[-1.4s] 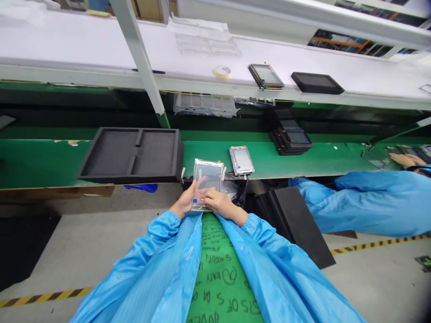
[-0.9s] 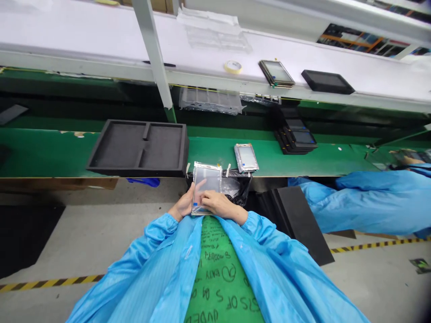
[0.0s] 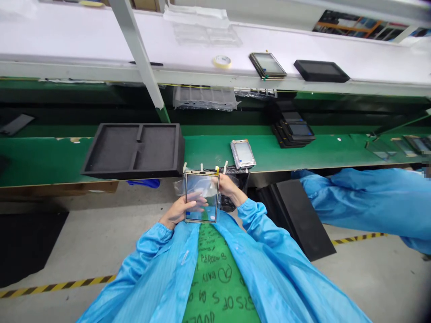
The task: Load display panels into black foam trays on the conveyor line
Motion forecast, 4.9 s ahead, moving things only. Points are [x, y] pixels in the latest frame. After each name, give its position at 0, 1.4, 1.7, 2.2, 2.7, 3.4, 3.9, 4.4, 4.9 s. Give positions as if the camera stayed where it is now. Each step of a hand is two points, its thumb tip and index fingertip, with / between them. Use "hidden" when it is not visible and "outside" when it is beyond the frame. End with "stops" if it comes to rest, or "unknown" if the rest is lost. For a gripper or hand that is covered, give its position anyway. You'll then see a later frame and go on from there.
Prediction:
clear touchscreen glass panel: [202, 197] [188, 197] [201, 184] [274, 89] [273, 59] [269, 63] stops
clear touchscreen glass panel: [243, 153] [243, 153] [243, 153] [243, 153] [243, 153] [243, 153] [243, 153] [243, 153] [247, 144]
left hand: [196, 203]/[200, 194] [193, 192]/[192, 196] [207, 179]/[206, 182] [225, 174]/[224, 175] [219, 176]/[215, 178] [219, 177]/[215, 178] [213, 182]/[212, 183] [205, 189]/[204, 189] [214, 180]/[214, 179]
right hand: [211, 179]/[216, 181] [220, 171]/[220, 171] [219, 182]/[216, 179] [283, 94]/[287, 86] [279, 60]/[283, 61] [285, 57]/[287, 60] [240, 165]/[242, 156] [239, 163]/[243, 154] [253, 154]/[252, 147]

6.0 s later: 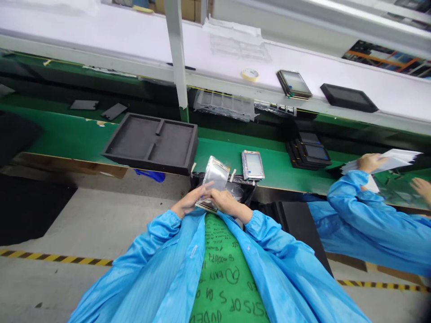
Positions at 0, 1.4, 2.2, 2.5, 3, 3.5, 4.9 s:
clear touchscreen glass panel: [213, 183] [208, 198] [201, 169] [210, 168] [206, 173] [217, 174] [296, 77]
left hand: [208, 190]/[215, 184] [203, 196]/[204, 187] [187, 187]/[181, 192] [196, 187]/[191, 193] [193, 197]/[189, 204] [206, 196]/[203, 203] [185, 177]/[186, 180]
right hand: [207, 200]/[209, 200] [221, 181]/[221, 190] [225, 179]/[223, 182] [218, 188]/[209, 183] unknown

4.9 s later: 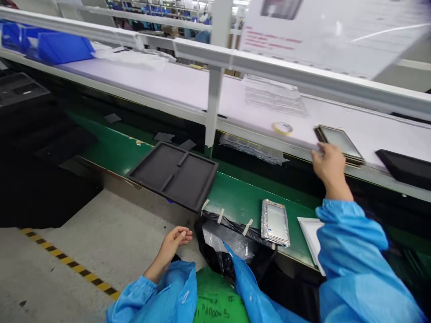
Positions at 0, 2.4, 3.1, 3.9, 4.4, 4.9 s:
clear touchscreen glass panel: [339, 142] hidden [318, 133] stops
black and silver display panel: [164, 137] [103, 121] [53, 150] [73, 153] [169, 167] [184, 171]
black and silver display panel: [187, 144] [141, 124] [44, 131] hidden hidden hidden
left hand: [189, 230]/[190, 231] [92, 112]/[95, 117] [78, 134]/[81, 141] [95, 150]/[104, 154] [167, 165]/[171, 164] [181, 176]/[187, 171]
right hand: [312, 149]/[314, 144] [153, 125]/[156, 125] [78, 148]/[79, 153] [94, 168]/[115, 162] [185, 179]/[195, 174] [193, 181]/[201, 179]

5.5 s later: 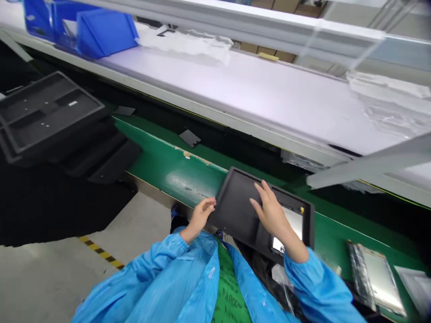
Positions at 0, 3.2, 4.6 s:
black and silver display panel: [124, 110] [119, 118] [228, 193]
black and silver display panel: [189, 137] [128, 98] hidden
left hand: [215, 206]/[215, 202] [143, 142]/[147, 145] [232, 195]/[229, 189]
right hand: [252, 200]/[253, 184] [157, 114]/[158, 115] [240, 215]/[245, 210]

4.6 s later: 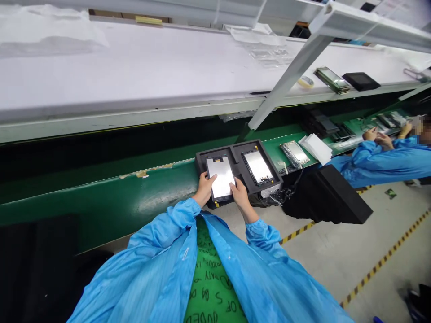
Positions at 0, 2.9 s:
right hand: [231, 183]/[231, 176] outside

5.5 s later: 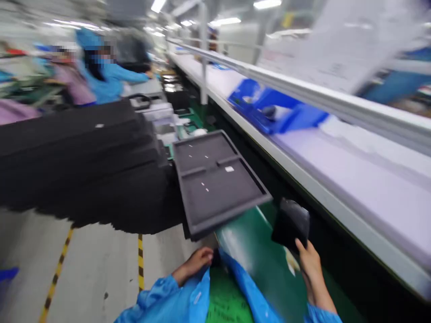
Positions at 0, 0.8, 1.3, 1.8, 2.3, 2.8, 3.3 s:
black and silver display panel: [291, 224] outside hidden hidden hidden hidden hidden

